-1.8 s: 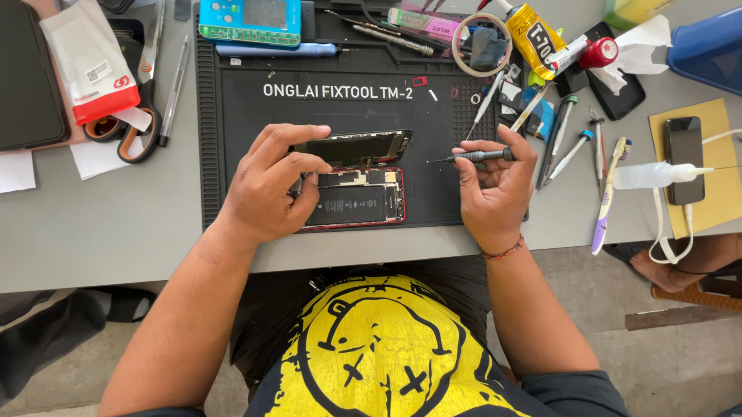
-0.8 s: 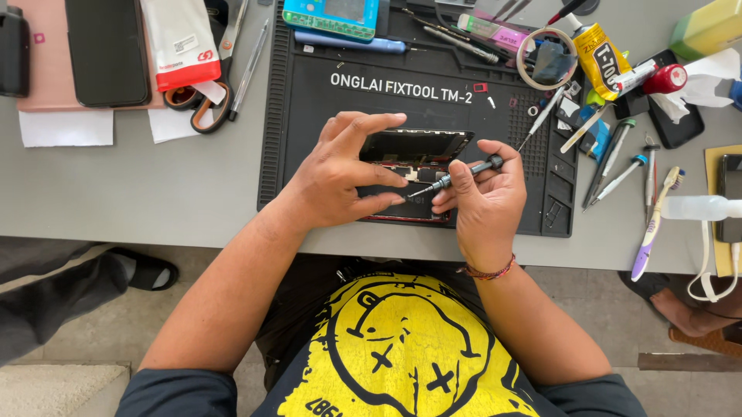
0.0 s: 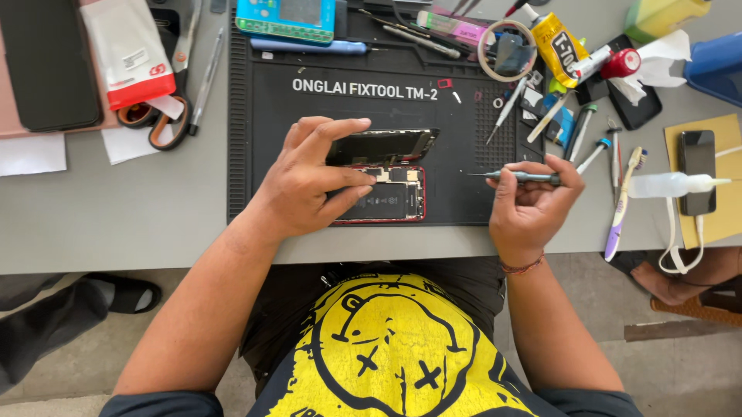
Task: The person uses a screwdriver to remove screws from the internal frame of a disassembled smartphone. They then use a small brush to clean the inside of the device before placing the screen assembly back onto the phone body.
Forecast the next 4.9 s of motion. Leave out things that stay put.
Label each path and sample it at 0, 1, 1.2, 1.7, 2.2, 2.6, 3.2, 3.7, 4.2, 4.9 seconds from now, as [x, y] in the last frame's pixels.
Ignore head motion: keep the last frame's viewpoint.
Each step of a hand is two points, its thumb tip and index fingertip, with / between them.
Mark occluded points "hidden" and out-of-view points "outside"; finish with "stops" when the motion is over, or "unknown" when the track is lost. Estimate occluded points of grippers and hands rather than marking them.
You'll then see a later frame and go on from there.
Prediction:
gray precision screwdriver: [518, 176] [422, 178] [420, 178] [457, 170] [449, 171] [457, 170] [469, 165] hidden hidden [487, 185]
right hand: [507, 169]/[551, 157] [428, 168]/[452, 166] [426, 167]/[452, 166] [459, 163]/[492, 157] [438, 170]/[467, 150] [445, 169]/[476, 150] [459, 161]/[485, 142] [418, 177]/[411, 157] [445, 174]/[438, 155] [480, 182]/[476, 170]

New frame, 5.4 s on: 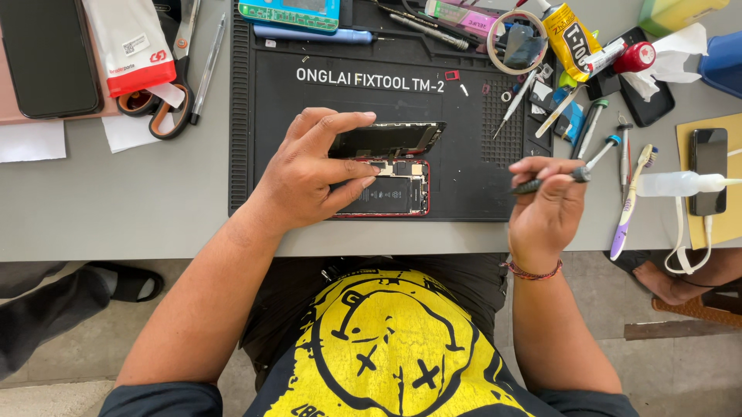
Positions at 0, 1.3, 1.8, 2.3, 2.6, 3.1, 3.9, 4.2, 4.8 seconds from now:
gray precision screwdriver: [545, 182] [439, 166] [428, 172] [428, 172] [430, 173] [439, 177] [418, 171] [402, 167] [397, 170]
right hand: [573, 177]/[545, 176] [436, 166]/[476, 144] [421, 175]/[459, 158] [423, 176]/[458, 161] [422, 175]/[459, 160] [429, 180]/[465, 155] [415, 174]/[440, 148] [393, 174]/[403, 135] [397, 178]/[401, 137]

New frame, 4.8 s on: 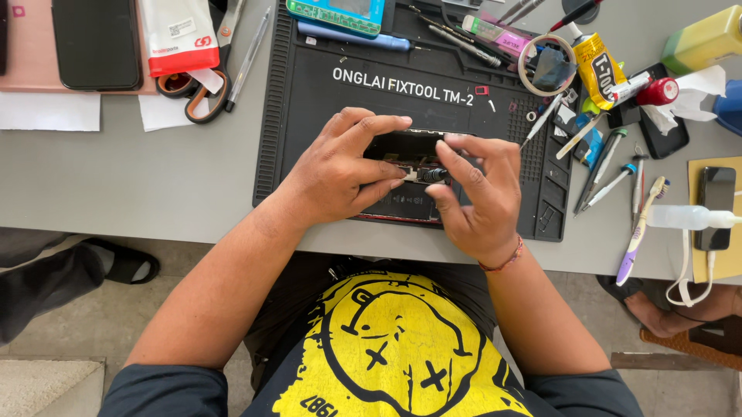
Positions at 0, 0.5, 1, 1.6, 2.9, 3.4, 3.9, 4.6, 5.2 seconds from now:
gray precision screwdriver: [431, 175] [431, 176] [427, 176] [549, 177] [527, 170] [526, 172] [485, 168] [435, 164] [430, 162]
right hand: [430, 183]/[439, 143] [423, 185]/[434, 149] [423, 184]/[427, 156] [548, 175]/[598, 148] [533, 162]/[562, 141] [534, 163]/[563, 142] [477, 168]/[517, 138] [430, 171]/[455, 132] [431, 163]/[434, 127]

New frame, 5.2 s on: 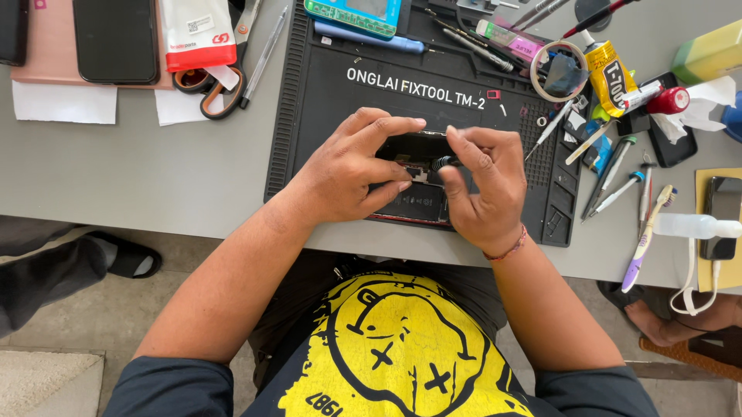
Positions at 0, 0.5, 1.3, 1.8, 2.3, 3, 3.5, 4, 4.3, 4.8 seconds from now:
gray precision screwdriver: [444, 163] [441, 166] [614, 203] [551, 216] [529, 184] [557, 182] [537, 188] [519, 194] stops
screen assembly of opened red smartphone: [421, 146] [422, 146] [432, 147] [436, 145] [434, 146] [433, 144] [436, 155] [431, 150] stops
left hand: [410, 177]/[404, 178] [410, 177]/[406, 179] [415, 176]/[409, 178] [403, 153]/[402, 155] [397, 140]/[397, 149] [397, 136]/[397, 146] [398, 165]/[394, 175] [396, 154]/[393, 163] [395, 143]/[392, 154] [394, 136]/[394, 148]
right hand: [445, 165]/[449, 128] [437, 172]/[446, 140] [641, 186]/[661, 165] [530, 203]/[524, 193] [506, 171]/[505, 157] [549, 193]/[556, 153] [522, 155]/[523, 144] [505, 109]/[508, 116] [505, 111]/[509, 117] [494, 157]/[493, 149]

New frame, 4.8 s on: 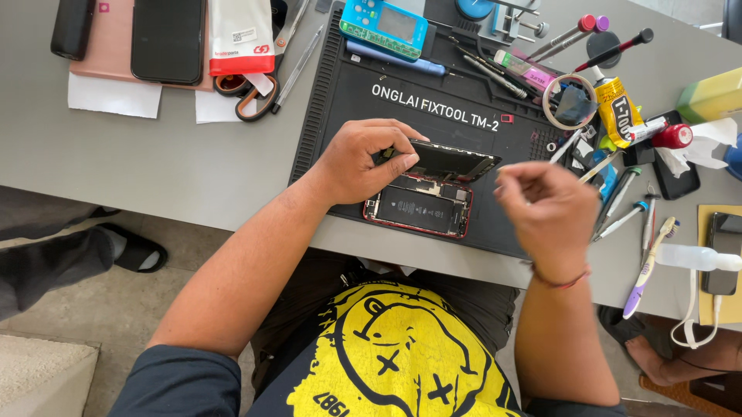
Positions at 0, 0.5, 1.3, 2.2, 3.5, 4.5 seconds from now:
right hand: [506, 177]/[505, 170] [406, 199]/[391, 196] [398, 196]/[394, 200] [388, 199]/[390, 202] [381, 203]/[378, 198] [621, 212]/[648, 218]

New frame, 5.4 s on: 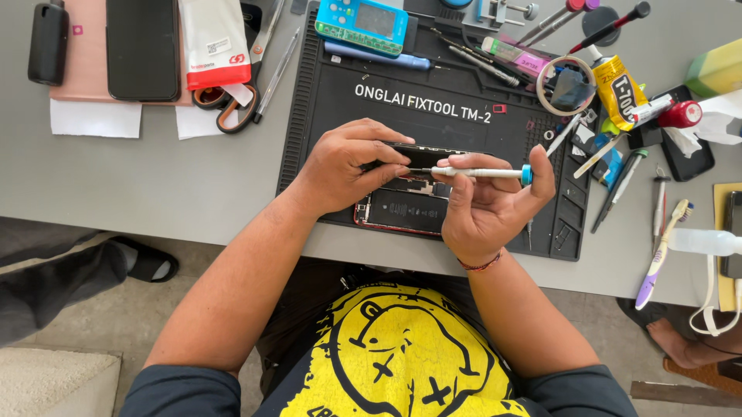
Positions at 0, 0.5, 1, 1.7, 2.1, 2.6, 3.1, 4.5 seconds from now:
white screwdriver with blue cap: [478, 173] [466, 167] [467, 166] [469, 169] [480, 174] [426, 172] [415, 169] [370, 168]
screen assembly of opened red smartphone: [420, 158] [416, 157] [418, 156] [419, 156] [429, 154] [423, 148] [411, 147] [391, 150]
left hand: [407, 165]/[406, 163] [409, 164]/[408, 162] [410, 165]/[407, 163] [410, 167]/[407, 162] [387, 133]/[393, 143] [389, 133]/[395, 144] [390, 132]/[393, 140] [391, 141]/[387, 146]
right hand: [463, 175]/[542, 151] [452, 169]/[520, 142] [454, 169]/[519, 142] [457, 170]/[525, 144] [466, 177]/[543, 157] [418, 177]/[462, 148] [411, 175]/[450, 142] [377, 169]/[387, 144]

